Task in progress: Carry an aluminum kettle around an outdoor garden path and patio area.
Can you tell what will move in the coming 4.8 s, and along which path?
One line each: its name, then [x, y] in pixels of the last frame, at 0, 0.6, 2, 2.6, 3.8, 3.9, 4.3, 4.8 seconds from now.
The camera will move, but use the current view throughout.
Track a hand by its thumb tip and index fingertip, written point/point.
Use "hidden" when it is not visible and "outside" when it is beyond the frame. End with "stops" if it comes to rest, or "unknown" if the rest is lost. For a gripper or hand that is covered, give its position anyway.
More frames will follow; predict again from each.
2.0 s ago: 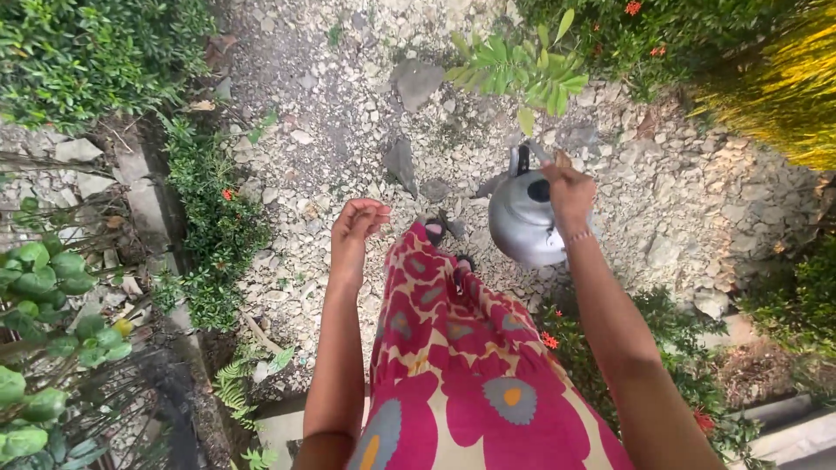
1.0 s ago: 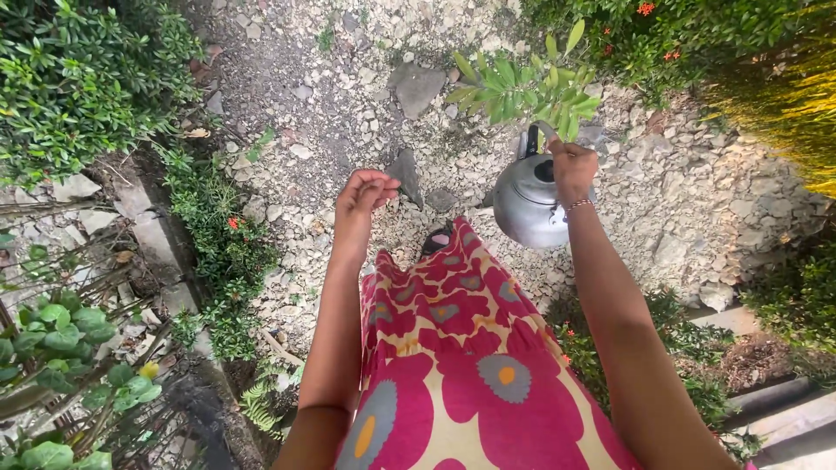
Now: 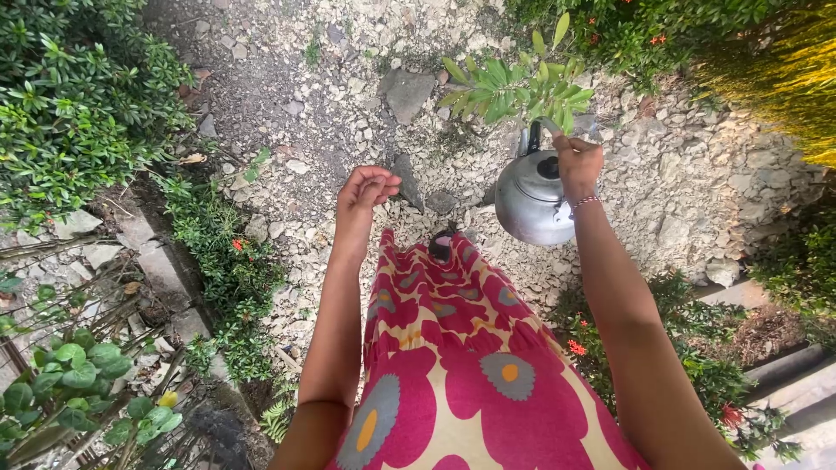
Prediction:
aluminum kettle: [541, 196] [538, 198] [543, 217] [577, 339] outside outside outside outside
left hand: [378, 180]/[387, 175] [376, 183]/[385, 179] [455, 185]/[460, 182] [591, 308]/[568, 296] outside outside outside outside
right hand: [557, 135]/[560, 142] [552, 136]/[557, 142] [575, 192]/[562, 212] [600, 348]/[577, 371] outside outside outside outside

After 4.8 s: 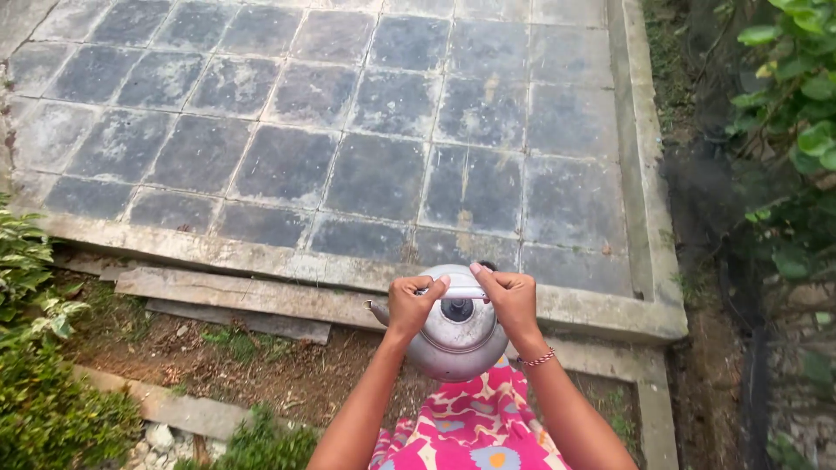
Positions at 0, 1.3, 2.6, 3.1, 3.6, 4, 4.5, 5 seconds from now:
aluminum kettle: [455, 322] outside outside outside outside outside outside outside
left hand: [446, 278]/[430, 300] outside outside outside outside outside outside outside
right hand: [477, 268]/[482, 296] outside outside outside outside outside outside outside

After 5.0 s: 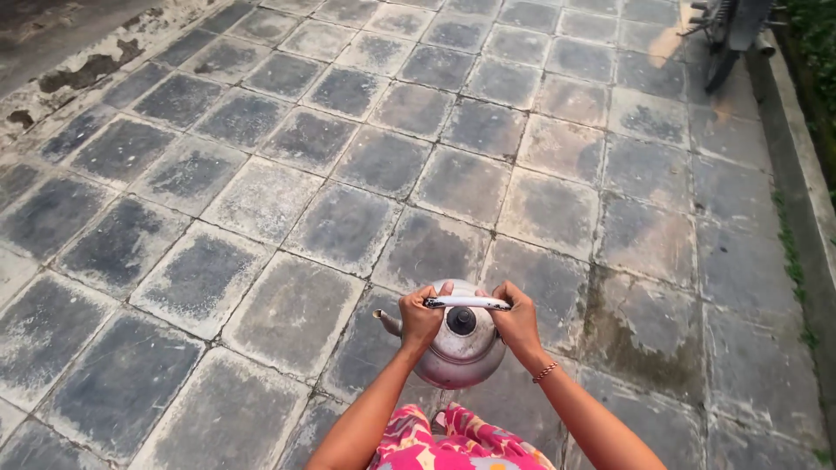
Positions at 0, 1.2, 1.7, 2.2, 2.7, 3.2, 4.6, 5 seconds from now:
aluminum kettle: [456, 334] [369, 110] [384, 72] [396, 41] [382, 1] outside outside outside
left hand: [452, 282]/[428, 306] [341, 86]/[345, 106] [363, 56]/[364, 75] [386, 23]/[377, 42] outside outside outside outside
right hand: [478, 292]/[495, 305] [361, 80]/[381, 87] [364, 45]/[383, 45] [379, 17]/[397, 18] outside outside outside outside

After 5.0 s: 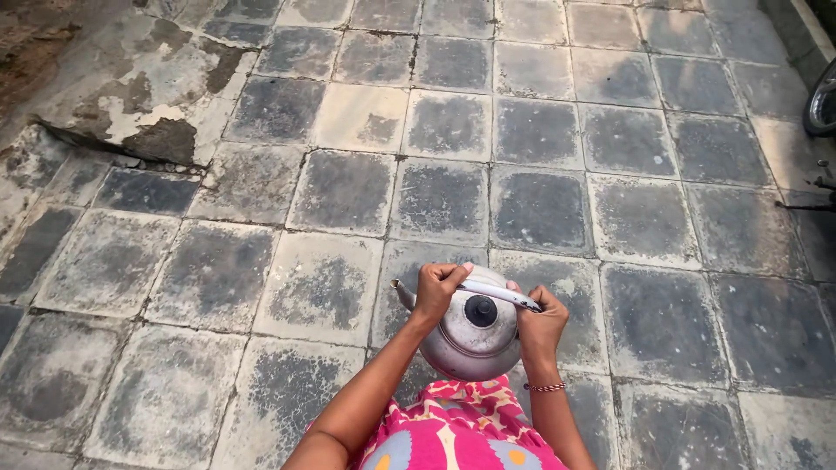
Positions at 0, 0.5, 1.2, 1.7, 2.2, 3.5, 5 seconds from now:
aluminum kettle: [474, 324] [537, 173] [542, 35] outside outside outside outside
left hand: [468, 265]/[447, 286] [520, 133]/[509, 153] [528, 6]/[522, 16] outside outside outside outside
right hand: [513, 284]/[531, 315] [560, 144]/[579, 163] [559, 22]/[573, 30] outside outside outside outside

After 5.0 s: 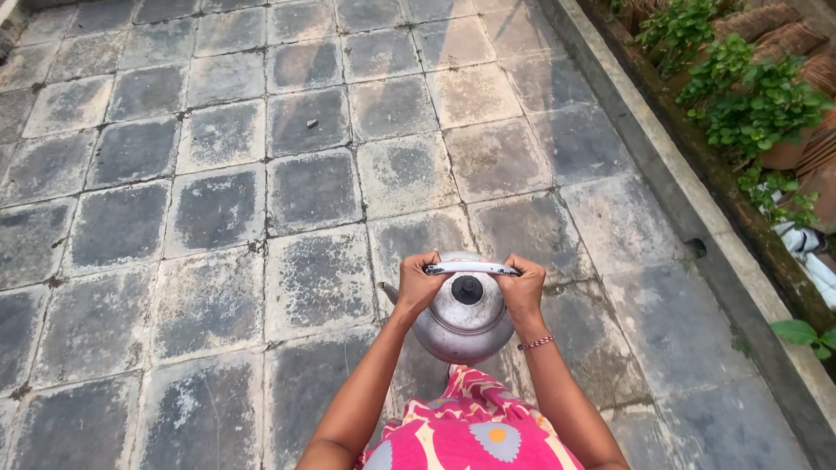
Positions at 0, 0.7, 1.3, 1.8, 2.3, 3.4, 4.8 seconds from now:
aluminum kettle: [462, 308] [484, 130] [479, 19] outside outside outside outside
left hand: [455, 267]/[435, 278] [480, 95]/[464, 110] outside/[463, 2] outside outside outside outside
right hand: [486, 266]/[508, 286] [500, 101]/[516, 110] [494, 3]/[509, 9] outside outside outside outside

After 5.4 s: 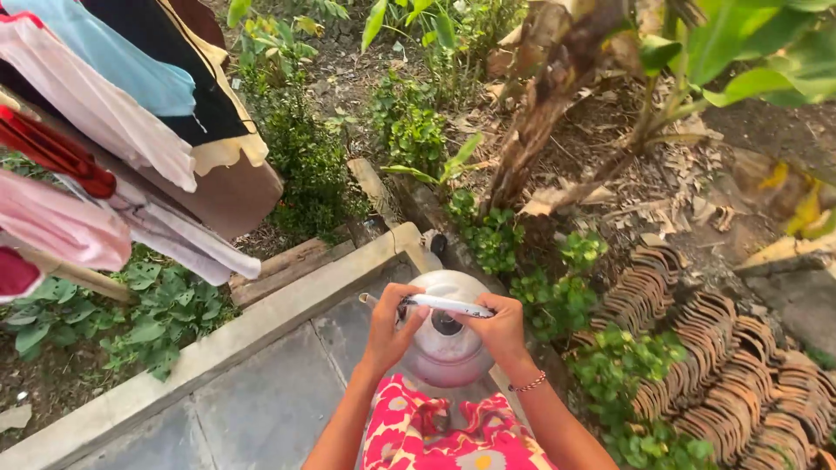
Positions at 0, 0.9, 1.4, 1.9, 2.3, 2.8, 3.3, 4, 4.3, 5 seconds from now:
aluminum kettle: [447, 330] [349, 125] [376, 73] [361, 22] outside outside outside outside stops
left hand: [426, 308]/[419, 293] [257, 69]/[246, 44] [268, 69]/[262, 49] [275, 3]/outside outside outside outside outside stops
right hand: [452, 313]/[473, 323] [379, 107]/[393, 119] [404, 44]/[414, 60] [377, 5]/[387, 9] outside outside outside outside outside outside

